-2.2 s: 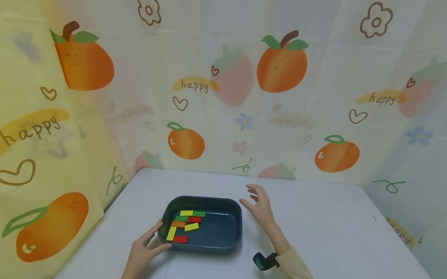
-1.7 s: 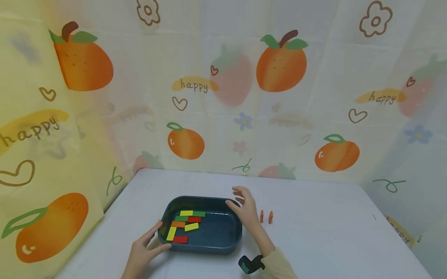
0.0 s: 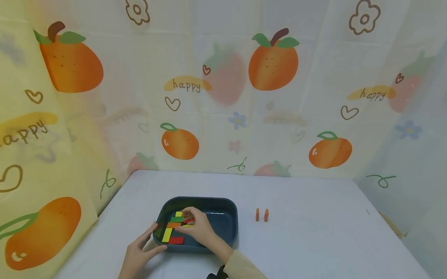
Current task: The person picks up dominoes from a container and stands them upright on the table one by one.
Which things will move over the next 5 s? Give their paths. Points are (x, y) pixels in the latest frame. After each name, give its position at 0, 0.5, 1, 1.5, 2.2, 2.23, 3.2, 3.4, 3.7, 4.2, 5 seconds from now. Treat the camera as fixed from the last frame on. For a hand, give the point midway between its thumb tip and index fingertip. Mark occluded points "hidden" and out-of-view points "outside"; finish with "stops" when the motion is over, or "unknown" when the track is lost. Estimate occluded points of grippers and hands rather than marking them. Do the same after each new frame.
red domino: (177, 240) (177, 240) (177, 240) (176, 240) (177, 235) (177, 235) (182, 230) (186, 230) (191, 227) (203, 222) (218, 216)
right hand: (175, 219) (171, 230) (174, 238) (175, 238) (175, 237) (175, 237) (180, 234) (184, 233) (186, 228) (199, 223) (213, 215)

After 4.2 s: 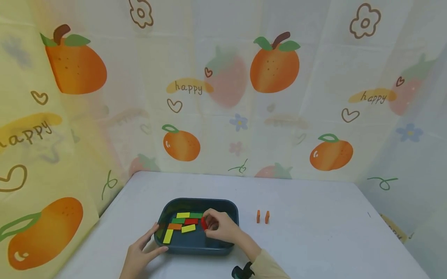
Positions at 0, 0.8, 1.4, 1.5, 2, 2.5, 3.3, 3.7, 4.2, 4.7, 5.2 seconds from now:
red domino: (204, 223) (219, 217) (229, 214) (231, 214) (237, 211) (246, 211) (259, 208) (269, 205) (275, 206) (275, 213) (275, 216)
right hand: (200, 224) (214, 216) (224, 213) (227, 213) (232, 211) (240, 210) (254, 208) (264, 207) (270, 207) (271, 213) (271, 216)

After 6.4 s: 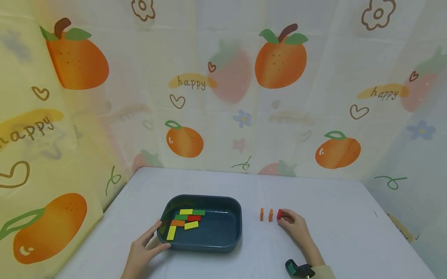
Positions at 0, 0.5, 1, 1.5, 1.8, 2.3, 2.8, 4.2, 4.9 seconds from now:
right hand: (274, 215) (274, 213) (284, 203) (275, 192) (262, 186) (240, 185) (216, 195) (189, 207) (188, 216)

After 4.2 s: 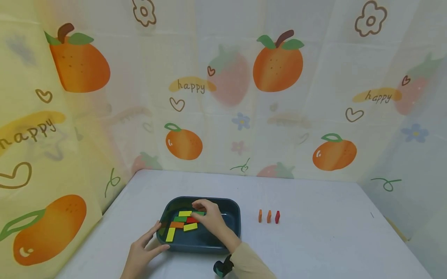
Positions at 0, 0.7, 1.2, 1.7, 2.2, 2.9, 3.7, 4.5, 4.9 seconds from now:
yellow domino: (191, 227) (191, 227) (190, 227) (191, 229) (196, 233) (193, 229) (201, 224) (220, 220) (229, 218)
right hand: (188, 208) (187, 217) (186, 228) (188, 231) (191, 233) (187, 230) (196, 224) (216, 221) (224, 219)

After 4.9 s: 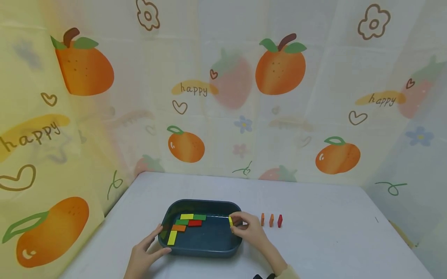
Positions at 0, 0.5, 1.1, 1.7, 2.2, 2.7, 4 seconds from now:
yellow domino: (231, 222) (242, 220) (259, 219) (276, 210) (287, 210) (291, 215) (289, 220)
right hand: (226, 222) (237, 220) (254, 219) (272, 211) (282, 210) (286, 214) (284, 219)

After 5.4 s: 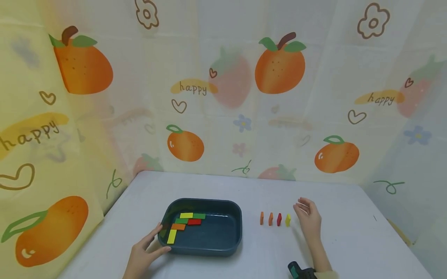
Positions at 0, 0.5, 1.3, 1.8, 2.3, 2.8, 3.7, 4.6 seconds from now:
right hand: (292, 201) (283, 192) (250, 187) (230, 190) (212, 195) (198, 201) (187, 208) (187, 224)

